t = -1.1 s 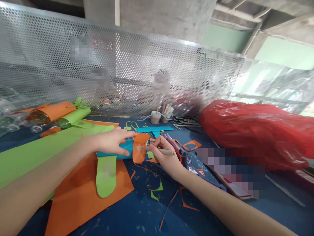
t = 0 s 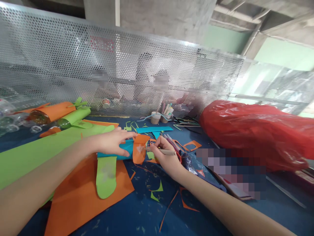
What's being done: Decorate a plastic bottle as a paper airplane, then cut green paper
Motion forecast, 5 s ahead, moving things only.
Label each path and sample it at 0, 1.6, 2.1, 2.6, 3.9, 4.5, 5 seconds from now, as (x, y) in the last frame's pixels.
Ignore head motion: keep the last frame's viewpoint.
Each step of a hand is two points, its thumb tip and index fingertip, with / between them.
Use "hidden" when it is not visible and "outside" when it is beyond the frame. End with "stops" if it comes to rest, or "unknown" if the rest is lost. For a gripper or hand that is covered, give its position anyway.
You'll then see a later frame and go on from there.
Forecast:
gray marker pen: (161, 151) (161, 151) (161, 151) (162, 153) (154, 155) stops
right hand: (149, 144)/(157, 149) (150, 144)/(157, 150) (150, 144)/(157, 149) (150, 143)/(156, 150) (146, 150)/(152, 153) stops

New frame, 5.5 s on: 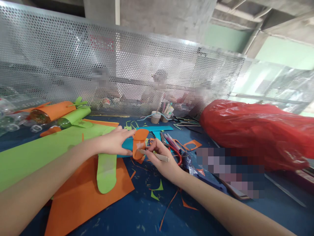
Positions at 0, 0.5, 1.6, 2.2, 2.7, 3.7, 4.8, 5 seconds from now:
right hand: (145, 150)/(152, 152) (146, 149)/(153, 152) (148, 148)/(155, 151) (147, 149)/(154, 152) (146, 149)/(154, 152) (145, 151)/(152, 153) (147, 149)/(155, 152) (150, 145)/(157, 150)

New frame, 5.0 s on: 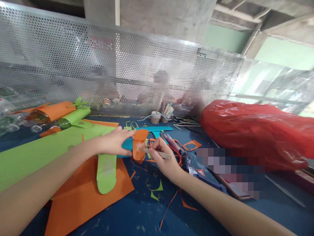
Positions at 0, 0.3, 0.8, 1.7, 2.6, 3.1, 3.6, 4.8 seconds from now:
blue bottle airplane with green wings and orange tail: (118, 146) (118, 146) (118, 146) hidden (118, 146) (118, 147) (116, 145) (112, 151)
gray marker pen: (157, 153) (162, 147) (159, 151) (159, 152) (159, 152) (157, 152) (164, 149) (156, 148)
right hand: (150, 146)/(157, 150) (155, 140)/(158, 144) (150, 145)/(157, 149) (150, 145)/(157, 150) (150, 145)/(156, 150) (149, 146)/(155, 151) (157, 138)/(158, 146) (148, 139)/(148, 141)

